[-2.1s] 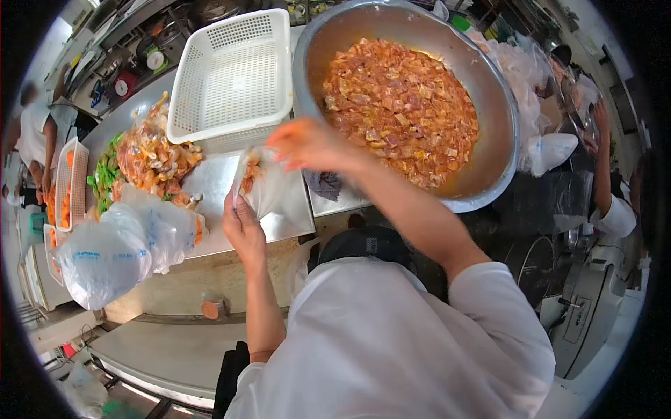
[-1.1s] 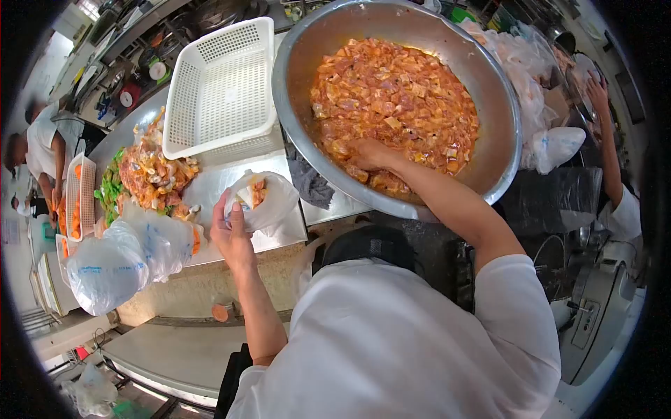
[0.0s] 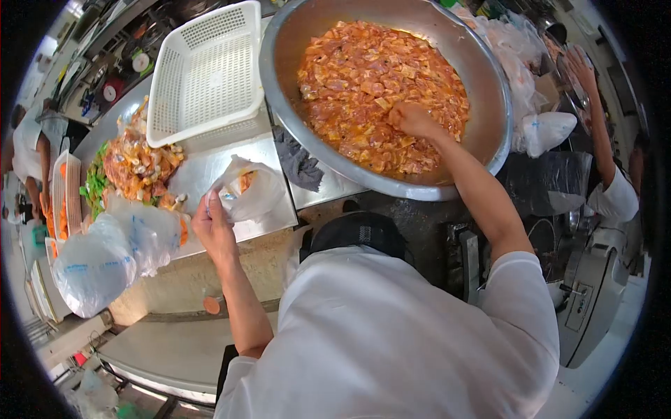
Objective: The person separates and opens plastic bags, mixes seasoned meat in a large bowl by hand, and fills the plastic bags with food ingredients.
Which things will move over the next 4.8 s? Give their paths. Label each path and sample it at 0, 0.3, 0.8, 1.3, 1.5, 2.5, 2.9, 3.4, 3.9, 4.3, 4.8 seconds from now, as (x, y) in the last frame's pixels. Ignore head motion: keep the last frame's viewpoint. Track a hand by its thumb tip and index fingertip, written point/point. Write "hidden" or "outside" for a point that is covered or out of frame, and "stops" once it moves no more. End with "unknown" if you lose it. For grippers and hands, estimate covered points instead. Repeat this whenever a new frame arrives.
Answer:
clear plastic bag: (250, 189) (259, 181) (234, 166) (220, 78) stops
clear plastic bag: hidden hidden hidden hidden hidden (84, 224) (194, 264) (254, 183) (264, 188) (270, 185) (286, 183)
bundle of white plastic bags with blue print: (94, 270) (94, 270) (94, 270) (94, 270) (94, 270) (175, 168) (192, 181) stops
left hand: (213, 192)/(216, 182) (206, 193)/(210, 181) (175, 146)/(176, 134) (138, 125)/(128, 115) (69, 248)/(62, 237) (59, 235)/(54, 234) (142, 239)/(145, 220) (234, 172)/(219, 165) (239, 179)/(213, 169) (277, 196)/(268, 183) (256, 186)/(252, 177)
right hand: (389, 123)/(390, 121) (357, 119)/(363, 124) (221, 145)/(220, 150) (417, 172)/(412, 159) (404, 153)/(399, 147) (395, 89)/(404, 78) (405, 69)/(403, 72) (376, 113)/(376, 106) (382, 104)/(385, 92) (392, 98)/(393, 93) (388, 111)/(388, 110)

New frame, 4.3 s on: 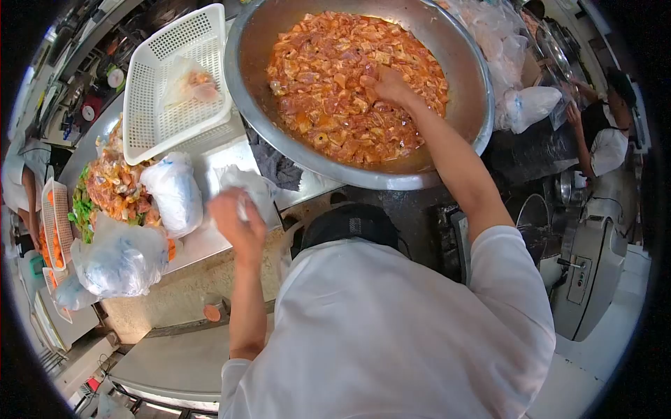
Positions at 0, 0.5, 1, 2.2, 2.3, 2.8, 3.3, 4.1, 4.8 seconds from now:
clear plastic bag: (247, 191) (263, 187) (277, 183) (238, 183) (241, 188) (235, 187) (239, 179) (246, 177) (230, 189)
left hand: (255, 202)/(244, 189) (234, 192)/(230, 184) (226, 196)/(222, 194) (213, 195)/(216, 190) (217, 197)/(221, 191) (211, 206)/(217, 198) (212, 194)/(219, 187) (216, 194)/(224, 188) (210, 201)/(215, 191)
right hand: (366, 86)/(367, 81) (363, 100)/(364, 99) (353, 126)/(357, 118) (333, 154)/(338, 154) (259, 174)/(276, 172) (352, 126)/(372, 133) (362, 130)/(363, 127) (335, 102)/(329, 100) (227, 186)/(242, 192)

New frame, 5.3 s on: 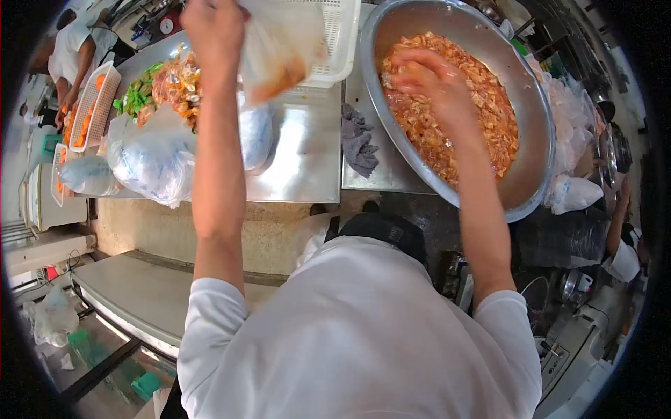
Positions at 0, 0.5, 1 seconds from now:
bundle of white plastic bags with blue print: (255, 134) (255, 134) (279, 133)
left hand: outside (252, 113)/(238, 101) (245, 136)/(243, 137)
right hand: (411, 60)/(400, 57) (479, 157)/(480, 155) (476, 154)/(475, 152)

